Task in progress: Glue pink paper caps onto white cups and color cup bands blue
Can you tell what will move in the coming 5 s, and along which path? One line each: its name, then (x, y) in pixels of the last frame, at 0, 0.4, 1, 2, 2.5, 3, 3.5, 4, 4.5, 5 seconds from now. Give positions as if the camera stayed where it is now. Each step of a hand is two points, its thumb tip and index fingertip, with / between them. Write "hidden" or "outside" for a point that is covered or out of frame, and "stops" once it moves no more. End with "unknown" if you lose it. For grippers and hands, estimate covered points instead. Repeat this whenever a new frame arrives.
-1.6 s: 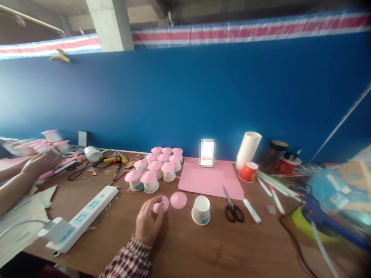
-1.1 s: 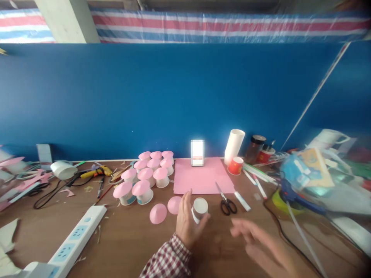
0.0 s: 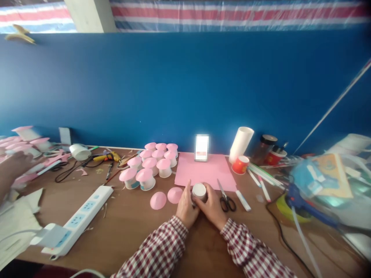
white paper cup: (199, 194) (200, 195) (201, 194) (202, 195) (207, 197) (209, 198) stops
white glue tube: (243, 201) (243, 201) (241, 197) (226, 191) (229, 190) (231, 190) (229, 190) (228, 189) (227, 190) (232, 188)
left hand: (195, 203)/(189, 180) (191, 204)/(190, 185) (207, 201)/(194, 178) (197, 187)/(209, 188) (214, 205)/(207, 187) stops
right hand: (196, 198)/(200, 184) (203, 198)/(210, 180) (239, 198)/(243, 196) (227, 187)/(226, 189) (230, 189)/(227, 186) (231, 188)/(228, 185) (229, 189)/(231, 184) (229, 189)/(228, 184) (229, 190)/(228, 183) (234, 187)/(232, 183)

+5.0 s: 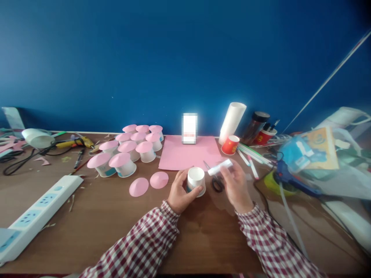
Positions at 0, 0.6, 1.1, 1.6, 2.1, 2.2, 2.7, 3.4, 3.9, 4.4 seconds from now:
left hand: (201, 187)/(195, 169) (201, 188)/(196, 170) (198, 185)/(194, 168) (202, 187)/(196, 173) (204, 190)/(200, 175) (204, 189)/(200, 175) (203, 189)/(199, 176) (202, 188)/(198, 173) (202, 187)/(195, 172) (202, 189)/(192, 171)
right hand: (222, 166)/(220, 162) (218, 168)/(217, 163) (226, 165)/(224, 166) (219, 169)/(219, 164) (216, 172)/(219, 168) (216, 172)/(218, 168) (214, 174)/(216, 169) (217, 173)/(221, 168) (213, 176)/(217, 170) (218, 172)/(221, 166)

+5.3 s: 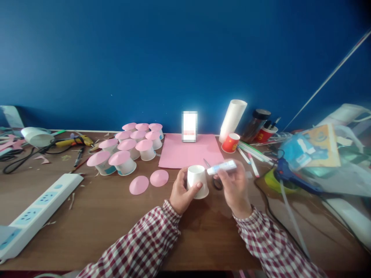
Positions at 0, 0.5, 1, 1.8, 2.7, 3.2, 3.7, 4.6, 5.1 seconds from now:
white paper cup: (197, 181) (198, 183) (197, 181) (197, 182) (195, 181) (195, 181) (196, 181) (194, 185) (195, 189)
white glue tube: (221, 168) (220, 169) (221, 168) (217, 174) (218, 170) (215, 176) (219, 172) (240, 161) (232, 165)
left hand: (200, 183)/(193, 168) (201, 184)/(196, 171) (199, 182)/(194, 170) (201, 182)/(195, 172) (197, 180)/(193, 169) (197, 180)/(194, 169) (197, 180)/(195, 168) (198, 188)/(191, 173) (200, 196)/(194, 176)
right hand: (220, 169)/(225, 164) (218, 171)/(222, 167) (219, 171)/(224, 165) (213, 177)/(219, 170) (217, 174)/(221, 161) (213, 181)/(213, 168) (217, 176)/(220, 163) (237, 162)/(241, 159) (230, 165)/(233, 164)

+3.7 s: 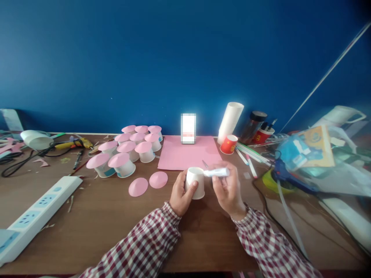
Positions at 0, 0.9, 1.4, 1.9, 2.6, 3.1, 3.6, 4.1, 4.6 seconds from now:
white paper cup: (195, 182) (193, 185) (195, 189) (191, 190) (193, 192) (194, 188) (195, 193) stops
white glue tube: (217, 173) (239, 163) (229, 167) hidden hidden hidden (232, 169) stops
pink paper cap: (158, 180) (158, 180) (158, 180) (158, 180) (150, 173) (219, 169) (202, 184) (200, 180) (196, 176)
left hand: (196, 182)/(194, 170) (197, 189)/(190, 174) (199, 197)/(193, 178) (198, 197)/(193, 180) (199, 196)/(194, 182) (200, 198)/(187, 171) (198, 179)/(194, 169) (194, 173)/(192, 165) (192, 168)/(186, 159)
right hand: (215, 178)/(218, 165) (235, 163)/(239, 160) (228, 166)/(232, 165) (148, 180)/(146, 175) (152, 181)/(145, 176) (222, 157)/(215, 155) (204, 169)/(198, 165) (204, 175)/(200, 170) (202, 176)/(203, 174)

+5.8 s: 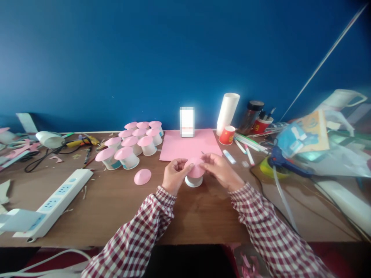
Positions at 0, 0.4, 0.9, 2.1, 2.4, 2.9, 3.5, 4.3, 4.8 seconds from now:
left hand: (194, 164)/(188, 162) (194, 164)/(188, 162) (194, 166)/(188, 163) (193, 165)/(189, 162) (193, 164)/(190, 163) (193, 165)/(190, 162) (198, 171)/(188, 159) stops

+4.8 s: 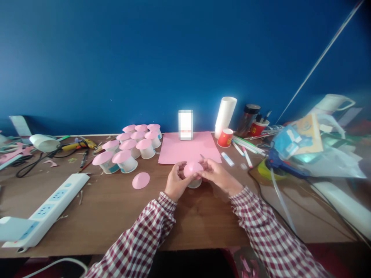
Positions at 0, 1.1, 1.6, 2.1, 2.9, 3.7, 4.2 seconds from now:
white paper cup: (194, 181) (194, 182) (194, 182) (192, 175) (147, 164) (142, 164) (141, 165)
pink paper cap: (193, 170) (193, 170) (193, 170) (195, 166) (145, 155) (140, 156) (140, 156)
left hand: (197, 174)/(187, 162) (196, 174)/(186, 163) (196, 174)/(186, 163) (177, 170)/(180, 173) (187, 200)/(192, 195) (188, 198)/(192, 192) (185, 204)/(192, 194)
right hand: (199, 171)/(199, 163) (203, 166)/(201, 162) (197, 184)/(195, 166) (197, 177)/(198, 161) (148, 167)/(152, 155) (143, 168)/(148, 156) (144, 193)/(138, 186)

